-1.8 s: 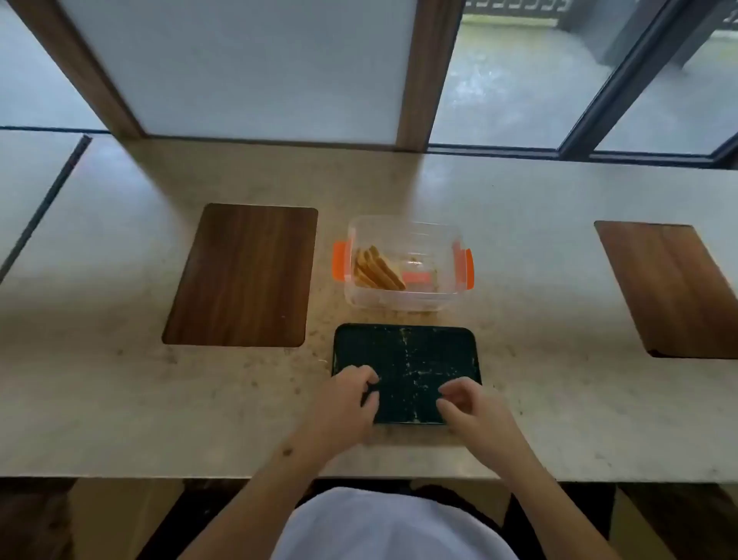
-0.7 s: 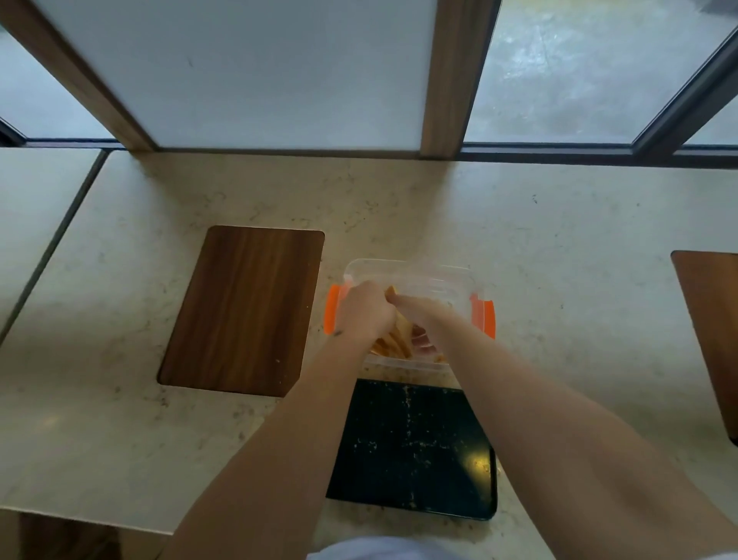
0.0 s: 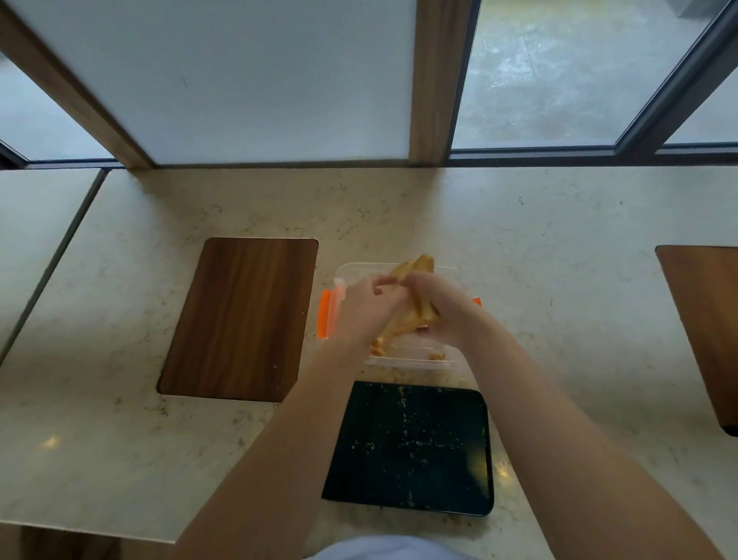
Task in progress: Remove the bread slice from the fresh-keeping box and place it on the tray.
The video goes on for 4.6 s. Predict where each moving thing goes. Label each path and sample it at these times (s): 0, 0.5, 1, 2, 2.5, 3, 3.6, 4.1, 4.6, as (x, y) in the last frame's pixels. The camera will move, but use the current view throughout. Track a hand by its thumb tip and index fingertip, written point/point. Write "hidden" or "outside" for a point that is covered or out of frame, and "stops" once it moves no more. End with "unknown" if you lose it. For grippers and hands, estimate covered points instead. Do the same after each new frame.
square bread slice: (420, 294) (431, 330) (401, 432) (348, 419) (345, 411) (355, 412) stops
square bread slice: (401, 300) (393, 330) (328, 444) (287, 439) (285, 451) (358, 474) (350, 478) (351, 474) (348, 484)
left hand: (408, 284)/(401, 275) (416, 332)/(366, 297) (340, 449)/(314, 424) (306, 440)/(278, 418) (301, 452)/(272, 429) (351, 454)/(332, 419) (331, 446)/(336, 459) (339, 456)/(328, 453) (349, 311)/(355, 317)
right hand: (396, 285)/(391, 288) (405, 299)/(397, 310) (392, 433)/(394, 410) (364, 454)/(361, 409) (369, 436)/(357, 401) (380, 454)/(377, 443) (378, 467)/(384, 459) (370, 476)/(377, 468) (372, 314)/(374, 309)

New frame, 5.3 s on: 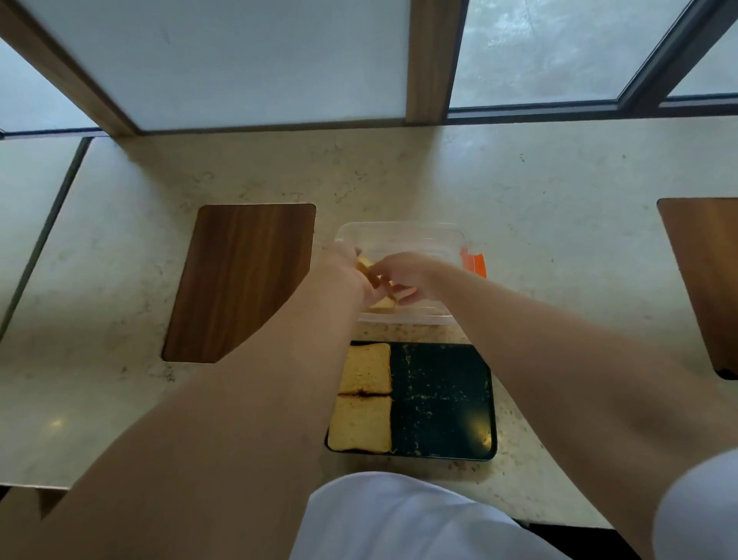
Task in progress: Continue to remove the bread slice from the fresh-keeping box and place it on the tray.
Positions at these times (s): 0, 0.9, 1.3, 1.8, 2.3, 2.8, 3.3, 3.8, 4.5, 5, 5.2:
brown crust bread slice: (372, 276) (435, 243) (428, 363) (427, 403) (444, 404) (449, 385) (448, 387) (455, 371) stops
square bread slice: (379, 297) (421, 264) (413, 379) (413, 434) (407, 420) (393, 413) (399, 408) (406, 404) (428, 401) (454, 424) (457, 429)
left hand: (369, 255)/(374, 271) (392, 271)/(391, 287) (423, 364)/(429, 365) (438, 435)/(409, 391) (423, 411)/(395, 389) (401, 400)/(367, 376) (407, 393)/(370, 371) (414, 387)/(377, 367) (426, 365)/(413, 376) (430, 424)/(427, 421) (436, 438)/(431, 440)
right hand: (369, 274)/(374, 286) (442, 271)/(440, 265) (426, 403)/(427, 374) (438, 416)/(426, 406) (459, 414)/(454, 404) (457, 365)/(449, 354) (443, 433)/(448, 383) (474, 398)/(460, 365) (448, 413)/(448, 403) (477, 415)/(481, 408) (484, 425)/(488, 416)

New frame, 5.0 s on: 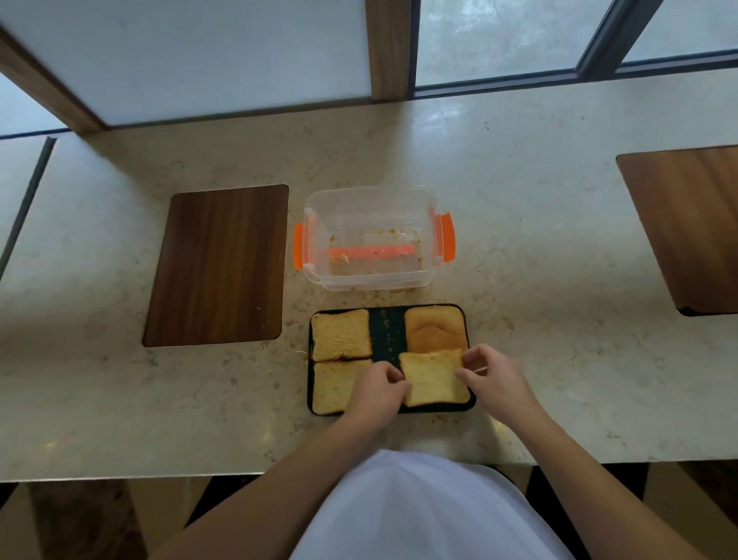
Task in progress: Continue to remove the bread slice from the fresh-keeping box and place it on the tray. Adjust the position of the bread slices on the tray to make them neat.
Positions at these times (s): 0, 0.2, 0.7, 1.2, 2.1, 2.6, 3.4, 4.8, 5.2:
square bread slice: (341, 335) (341, 335) (341, 335) (341, 335) (358, 333) (357, 334) (358, 334) (349, 335) (346, 334)
left hand: (410, 380)/(407, 377) (417, 392)/(412, 394) (430, 384)/(407, 358) (319, 347)/(322, 352) (335, 346)/(345, 354) (319, 380)/(320, 370) (338, 347)/(333, 332) (324, 341)/(328, 336) (322, 337)/(322, 331)
right hand: (454, 367)/(458, 360) (462, 376)/(466, 369) (451, 388)/(456, 375) (372, 362)/(380, 342) (377, 358)/(389, 333) (367, 395)/(375, 377) (377, 352)/(389, 330) (363, 356)/(376, 336) (375, 351)/(387, 333)

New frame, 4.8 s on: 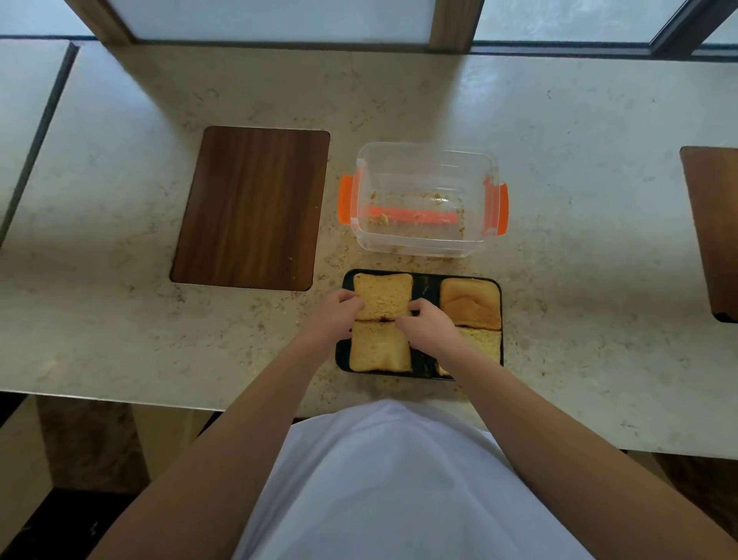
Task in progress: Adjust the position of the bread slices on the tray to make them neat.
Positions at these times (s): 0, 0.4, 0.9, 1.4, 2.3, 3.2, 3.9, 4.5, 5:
brown crust bread slice: (470, 304) (470, 304) (470, 303) (453, 301) (455, 302) (455, 302) (464, 304) stops
square bread slice: (479, 349) (479, 349) (479, 349) (479, 349) (472, 354) (453, 353) (461, 356) stops
left hand: (359, 299)/(362, 295) (359, 295)/(357, 289) (460, 306)/(449, 298) (438, 302)/(429, 295) (460, 339)/(440, 327) (438, 325)/(417, 309) (460, 318)/(442, 302) (460, 316)/(450, 307) (433, 309)/(428, 305)
right hand: (397, 319)/(409, 301) (410, 316)/(420, 300) (482, 317)/(494, 300) (468, 310)/(480, 297) (479, 352)/(492, 335) (476, 338)/(480, 328) (475, 328)/(482, 316) (480, 329)/(489, 316) (467, 323)/(475, 311)

